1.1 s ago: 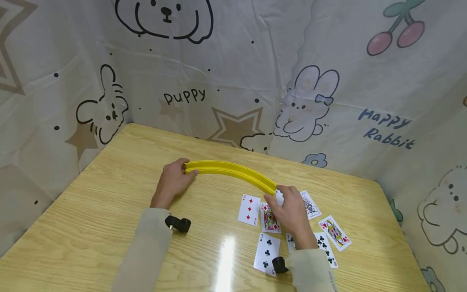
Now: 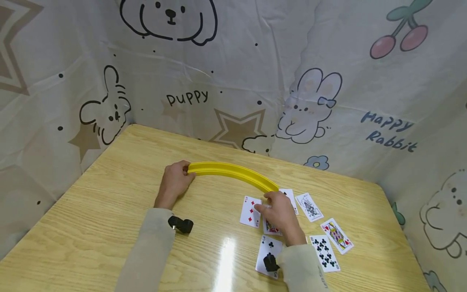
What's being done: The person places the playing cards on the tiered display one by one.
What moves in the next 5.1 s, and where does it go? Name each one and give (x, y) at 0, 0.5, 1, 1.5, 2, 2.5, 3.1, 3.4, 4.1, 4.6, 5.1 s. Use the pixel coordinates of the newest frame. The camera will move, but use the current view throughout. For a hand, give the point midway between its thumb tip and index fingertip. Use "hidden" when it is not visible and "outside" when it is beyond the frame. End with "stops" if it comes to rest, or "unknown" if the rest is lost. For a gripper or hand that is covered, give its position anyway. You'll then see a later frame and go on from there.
three of diamonds card: (251, 212) (251, 212) (250, 212) (249, 211) (249, 206) (246, 197) (234, 183) (229, 175) (213, 161) (205, 158) (202, 159)
right hand: (258, 199) (254, 207) (255, 203) (255, 199) (256, 195) (254, 190) (242, 177) (237, 170) (221, 156) (214, 153) (211, 154)

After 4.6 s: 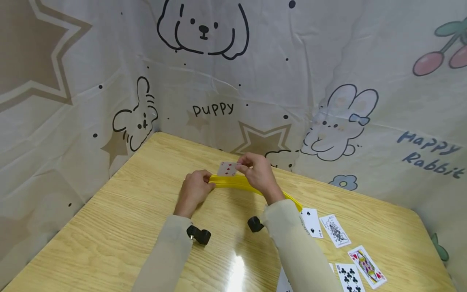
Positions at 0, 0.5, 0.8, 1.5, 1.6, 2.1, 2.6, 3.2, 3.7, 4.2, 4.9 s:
right hand: (237, 165) (234, 166) (233, 165) (238, 164) (241, 165) (252, 180) (263, 195) (274, 206) (286, 213) (294, 221) (297, 225)

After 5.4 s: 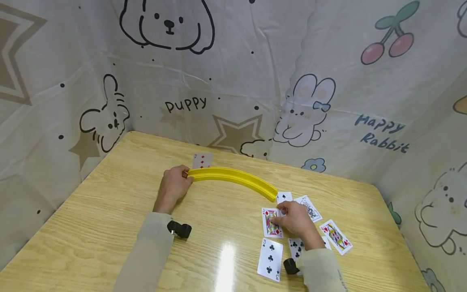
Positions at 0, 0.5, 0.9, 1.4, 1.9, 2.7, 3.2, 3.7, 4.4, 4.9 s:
jack of diamonds card: (273, 223) (272, 223) (273, 223) (271, 217) (264, 209) (257, 197) (248, 190) (237, 184) (219, 176) (210, 172)
right hand: (273, 211) (273, 212) (273, 210) (274, 205) (271, 200) (265, 192) (255, 186) (244, 180) (226, 173) (217, 170)

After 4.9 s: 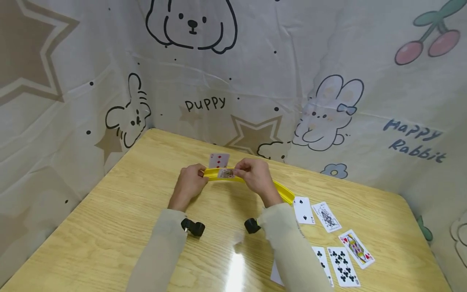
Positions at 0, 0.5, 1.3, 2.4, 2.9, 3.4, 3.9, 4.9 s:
jack of diamonds card: (227, 173) (222, 172) (219, 172) stops
right hand: (234, 171) (229, 169) (225, 169) (233, 170) (246, 177) (260, 180) (278, 183) (304, 188)

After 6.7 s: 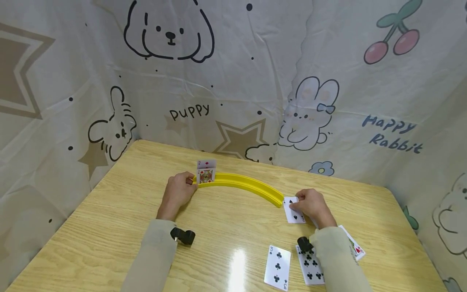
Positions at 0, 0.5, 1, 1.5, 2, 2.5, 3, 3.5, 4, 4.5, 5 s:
two of spades card: (294, 210) (294, 211) (294, 213) (296, 214) (294, 215) (290, 211) (279, 204) (271, 196) (262, 189) (253, 181) (246, 176)
right hand: (292, 199) (291, 201) (294, 202) (297, 201) (296, 201) (293, 199) (285, 194) (279, 188) (269, 181) (260, 175) (253, 170)

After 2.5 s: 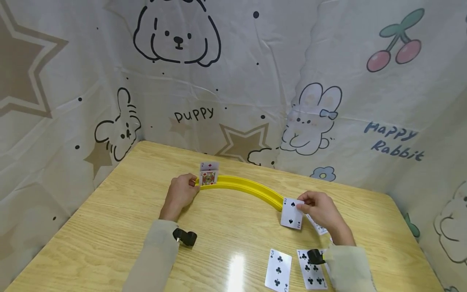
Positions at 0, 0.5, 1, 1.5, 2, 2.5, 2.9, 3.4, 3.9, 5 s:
two of spades card: (293, 213) (282, 207) (274, 199) (266, 192) (257, 184) (250, 178) (243, 173) (239, 171) (235, 171) (233, 170)
right hand: (295, 202) (287, 198) (281, 191) (272, 184) (263, 178) (255, 173) (249, 169) (245, 166) (242, 166) (238, 166)

